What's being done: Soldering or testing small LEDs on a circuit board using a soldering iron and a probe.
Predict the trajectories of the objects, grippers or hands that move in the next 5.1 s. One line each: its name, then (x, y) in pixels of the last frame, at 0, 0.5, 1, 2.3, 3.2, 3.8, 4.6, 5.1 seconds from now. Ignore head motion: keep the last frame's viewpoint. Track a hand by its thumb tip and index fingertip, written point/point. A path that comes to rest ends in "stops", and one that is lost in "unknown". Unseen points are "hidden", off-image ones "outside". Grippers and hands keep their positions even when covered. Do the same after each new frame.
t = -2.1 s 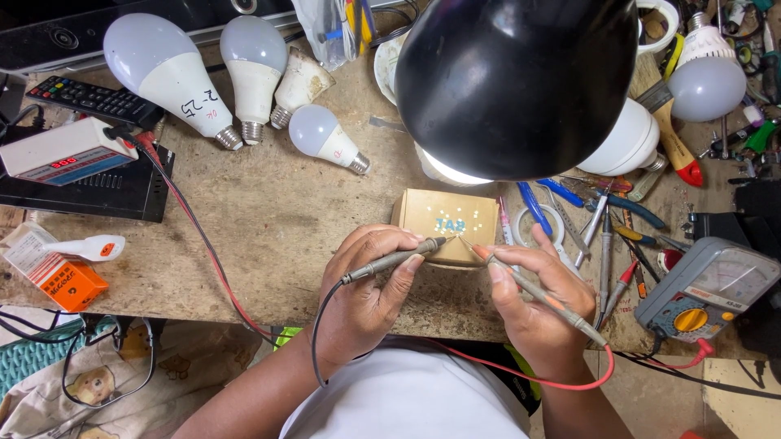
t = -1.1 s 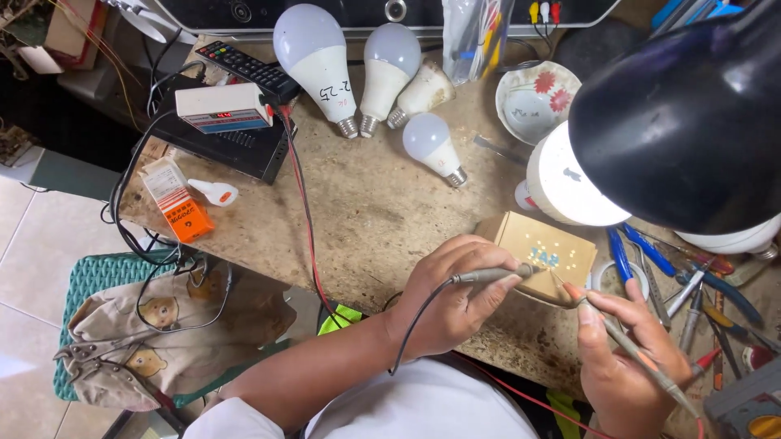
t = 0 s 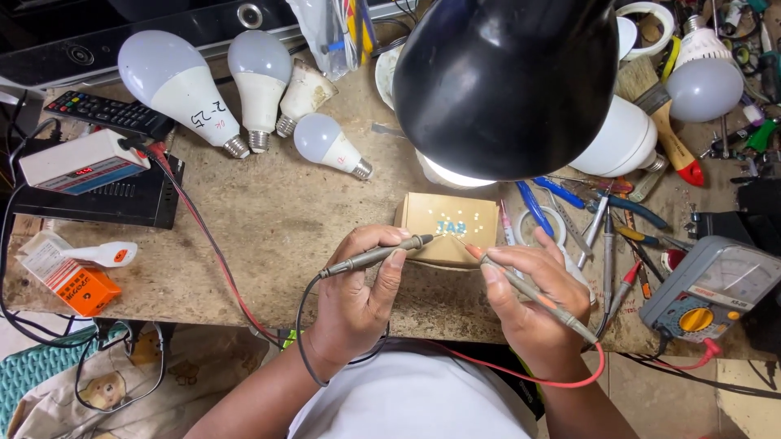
grey test probe with orange tip and red lead: (533, 293) (524, 289) (522, 289) (522, 286) stops

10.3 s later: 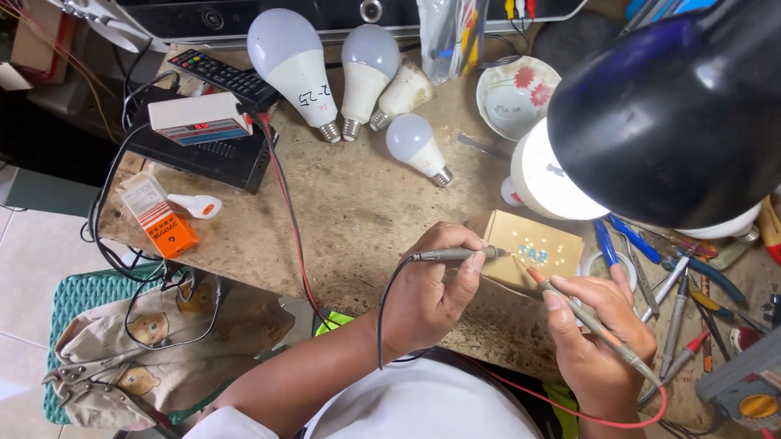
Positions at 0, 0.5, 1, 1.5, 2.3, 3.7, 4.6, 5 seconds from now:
grey test probe with black tip and black lead: (456, 255) (455, 254) (455, 255) (444, 257) (388, 229) stops
grey test probe with orange tip and red lead: (594, 324) (595, 327) (590, 326) (643, 356) (536, 335) stops
silver metal tweezers: (665, 288) (665, 288) (665, 288) (665, 288) (669, 285) (552, 244) (542, 241) (541, 240)
left hand: (474, 259)/(479, 248) (474, 259)/(478, 249) (475, 258)/(479, 249) (468, 258)/(471, 247) (408, 225)/(411, 215) (404, 229)/(405, 214) stops
right hand: (552, 297)/(553, 288) (553, 296)/(553, 288) (548, 297)/(551, 287) (610, 324)/(617, 312) (668, 293)/(676, 282) (590, 252)/(574, 229) (579, 229)/(549, 223) (579, 233)/(553, 225)

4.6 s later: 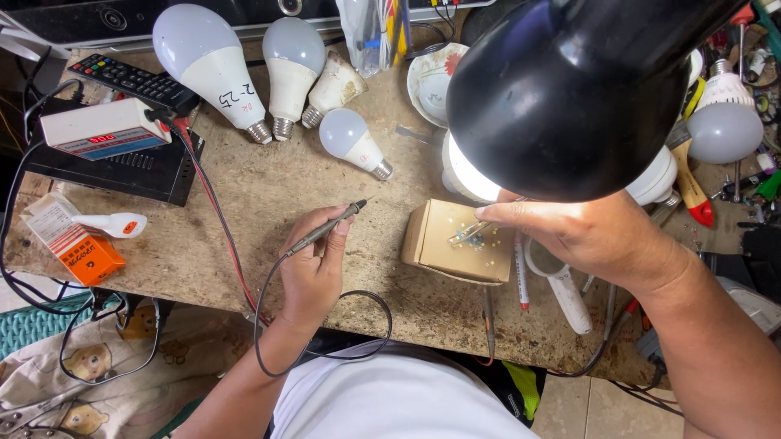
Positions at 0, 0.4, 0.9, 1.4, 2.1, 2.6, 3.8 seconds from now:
grey test probe with black tip and black lead: (323, 228) (323, 229) (323, 229) (323, 229) (323, 229) (323, 228) (361, 247)
silver metal tweezers: (482, 224) (482, 224) (482, 223) (480, 222) (601, 261) stops
left hand: (343, 226)/(345, 211) (341, 225)/(343, 211) (341, 224)/(342, 212) (342, 225)/(343, 211) (342, 220)/(346, 210) (339, 221)/(343, 211) (322, 255)/(352, 233)
right hand: (506, 210)/(476, 207) (507, 214)/(481, 209) (509, 212)/(480, 208) (504, 212)/(479, 206) (605, 126)/(625, 164) (607, 114)/(626, 149) (496, 315)/(511, 294)

